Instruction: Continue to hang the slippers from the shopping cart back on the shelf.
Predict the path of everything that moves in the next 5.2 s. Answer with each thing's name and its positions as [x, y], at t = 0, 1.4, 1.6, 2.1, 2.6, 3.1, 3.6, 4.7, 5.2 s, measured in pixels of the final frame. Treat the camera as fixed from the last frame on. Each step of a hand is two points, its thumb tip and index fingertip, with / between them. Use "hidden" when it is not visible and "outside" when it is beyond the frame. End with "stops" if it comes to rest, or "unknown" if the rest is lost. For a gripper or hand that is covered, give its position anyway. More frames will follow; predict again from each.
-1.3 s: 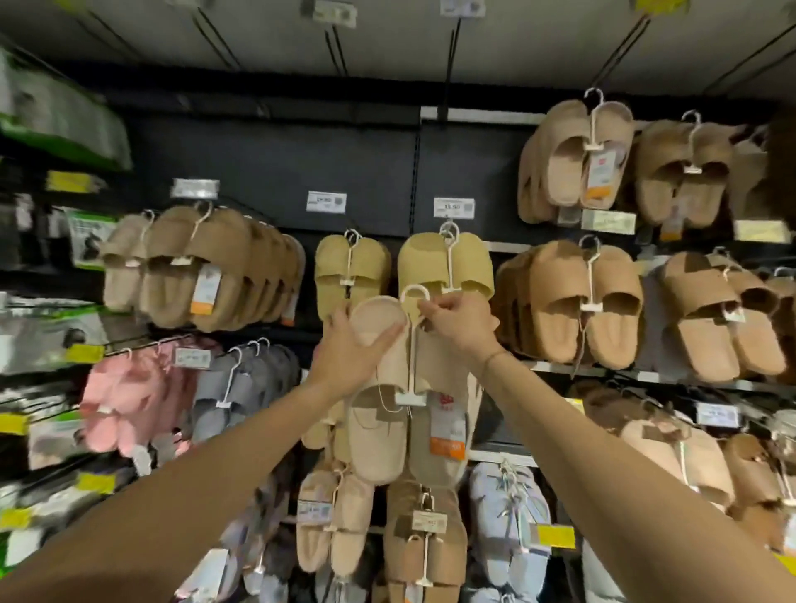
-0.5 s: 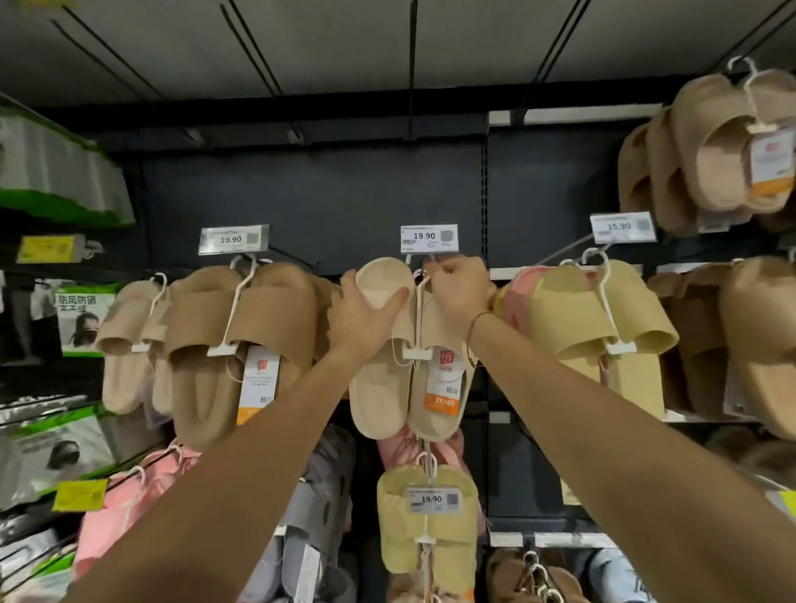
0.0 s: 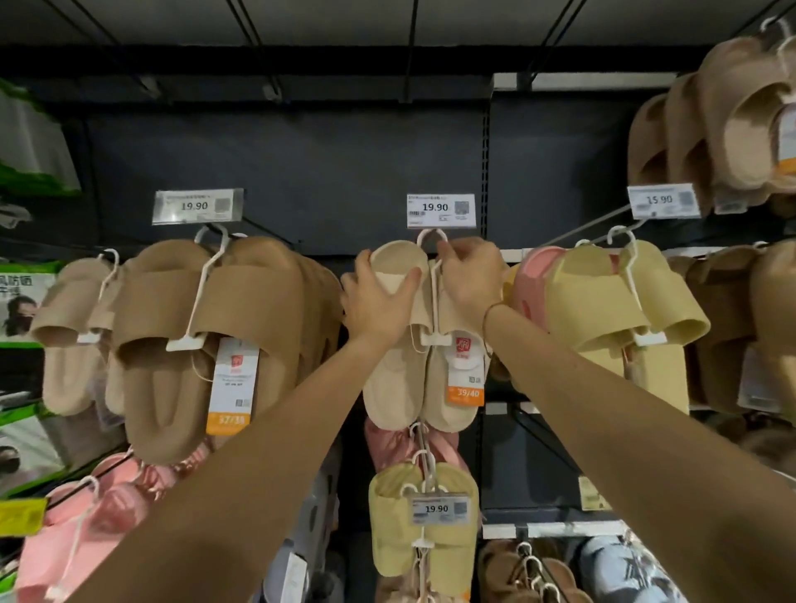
beige slipper pair with orange tag: [425, 338] [448, 331] stops
left hand: [416, 268]/[371, 248] outside outside outside unknown
right hand: [444, 237]/[435, 253] outside outside unknown

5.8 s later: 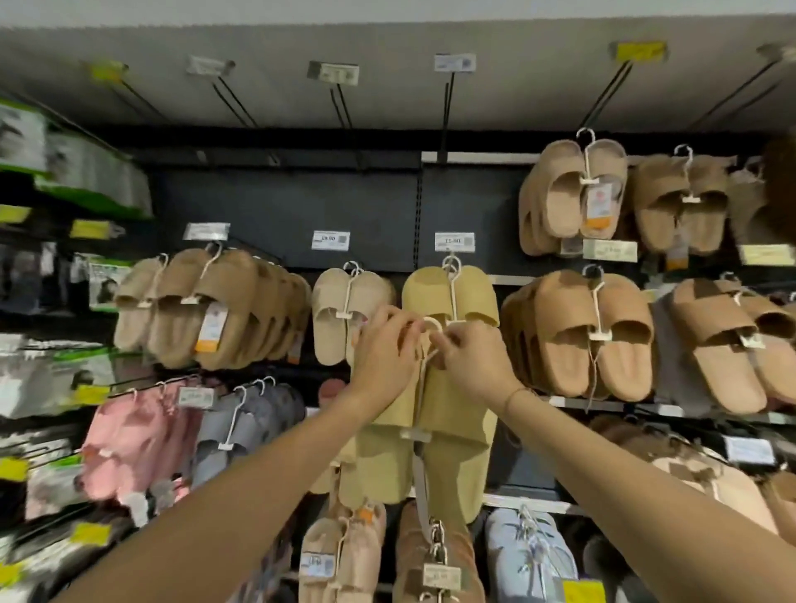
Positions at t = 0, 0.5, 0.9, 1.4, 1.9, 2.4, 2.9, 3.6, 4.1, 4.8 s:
yellow slipper pair: [423, 429] [355, 382] [349, 323] [363, 313] [367, 332] [355, 309] [349, 318] stops
left hand: [417, 321]/[424, 329] [333, 293]/[336, 297] [321, 250]/[324, 252] [325, 247]/[331, 247] [338, 276]/[339, 265] [344, 359]/[336, 344] [560, 554]/[543, 551] outside outside outside
right hand: [433, 331]/[438, 360] [350, 293]/[349, 311] [336, 254]/[333, 262] [347, 251]/[345, 255] [350, 274]/[354, 277] [359, 364]/[361, 360] [589, 560]/[616, 579] outside outside outside

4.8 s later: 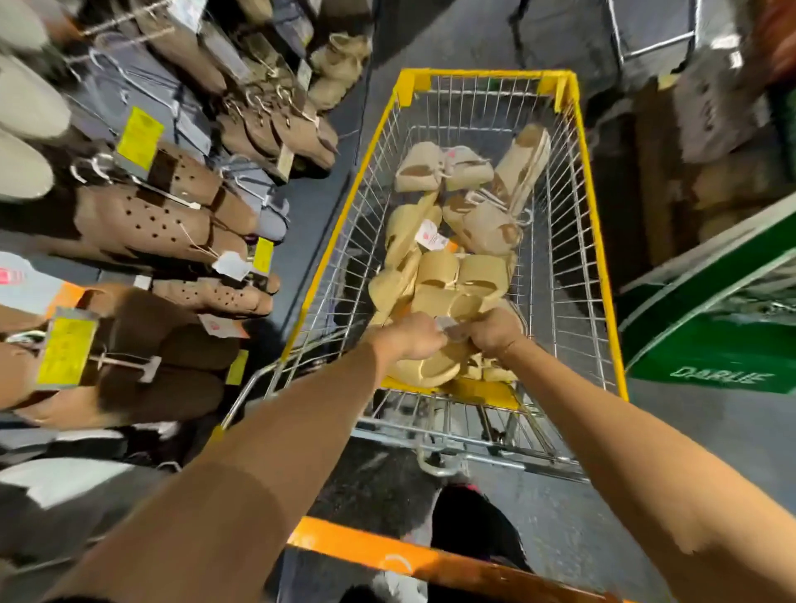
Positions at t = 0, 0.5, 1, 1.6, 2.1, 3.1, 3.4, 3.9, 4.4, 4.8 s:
yellow slipper pair with front tag: [438, 352] [443, 347] outside hidden hidden hidden hidden hidden hidden hidden
left hand: [441, 339]/[431, 345] [421, 308]/[432, 284] unknown
right hand: [451, 344]/[462, 337] [450, 301]/[448, 294] unknown

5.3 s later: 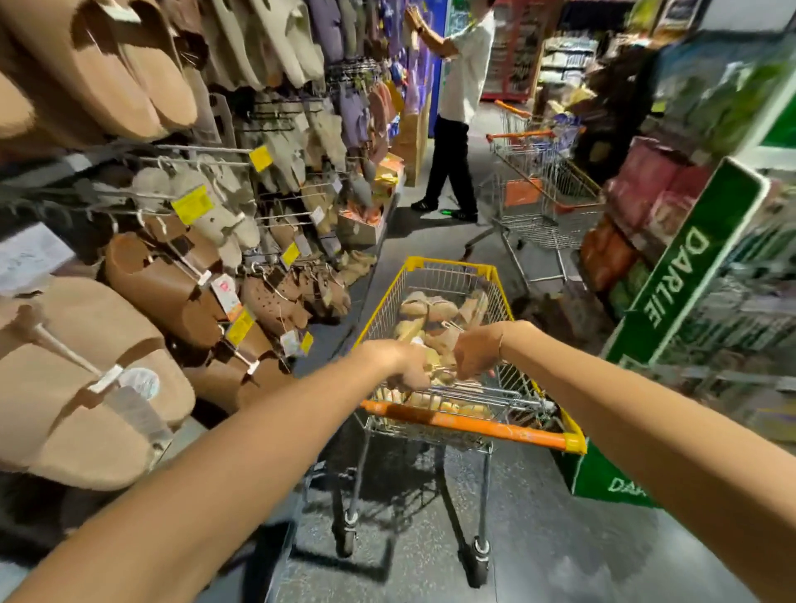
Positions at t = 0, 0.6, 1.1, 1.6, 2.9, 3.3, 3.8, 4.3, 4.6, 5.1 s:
beige slipper pair with round tag: [429, 307] [429, 307] [429, 307] [430, 303] [361, 322] [155, 448] hidden hidden hidden hidden
left hand: [424, 380]/[408, 386] [440, 331]/[430, 338] [425, 310]/[422, 317] [425, 307]/[423, 314] [341, 177]/[348, 177] unknown
right hand: [458, 374]/[476, 376] [447, 339]/[449, 343] [427, 313]/[430, 318] [427, 296]/[427, 305] [355, 210]/[400, 245] unknown

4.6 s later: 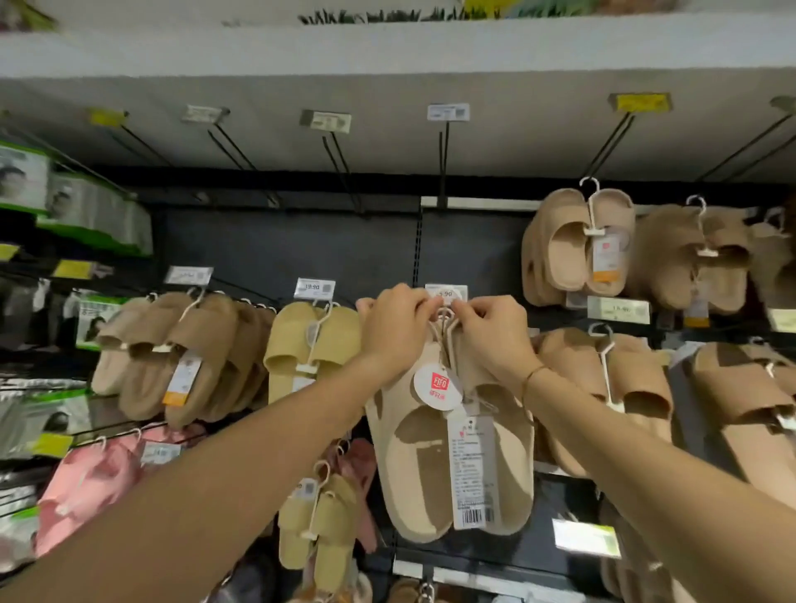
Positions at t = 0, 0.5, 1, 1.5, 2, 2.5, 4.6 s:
beige slipper pair with round tag: [451, 429] [299, 389] [178, 289] [191, 226] [211, 214] [246, 241] hidden
left hand: [433, 292]/[431, 321] [288, 266]/[289, 291] [160, 179]/[168, 197] [172, 139]/[180, 153] [193, 144]/[205, 144] [232, 196]/[234, 174] unknown
right hand: [457, 299]/[452, 327] [308, 268]/[310, 301] [179, 182]/[186, 208] [188, 139]/[197, 153] [215, 134]/[214, 153] [246, 174]/[249, 188] unknown

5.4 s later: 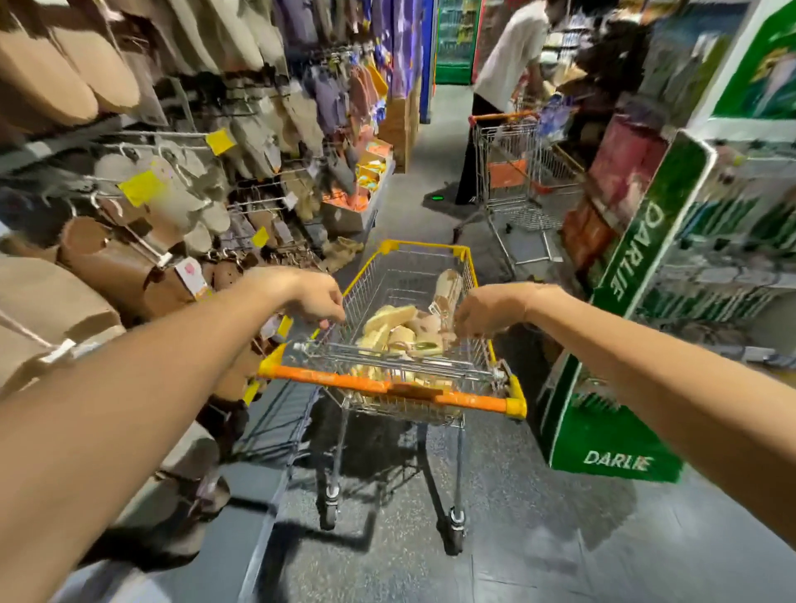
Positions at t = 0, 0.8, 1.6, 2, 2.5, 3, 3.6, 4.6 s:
yellow slipper pair: hidden [414, 311] [412, 312] [397, 265] [351, 208] [169, 205] hidden hidden
left hand: [340, 316]/[328, 324] [398, 320]/[393, 321] [397, 316]/[403, 319] [397, 261]/[395, 262] [346, 117]/[347, 142] outside unknown
right hand: [458, 334]/[465, 336] [430, 319]/[434, 325] [406, 308]/[408, 316] [406, 255]/[408, 268] [351, 158]/[359, 133] [74, 6]/[88, 23] unknown

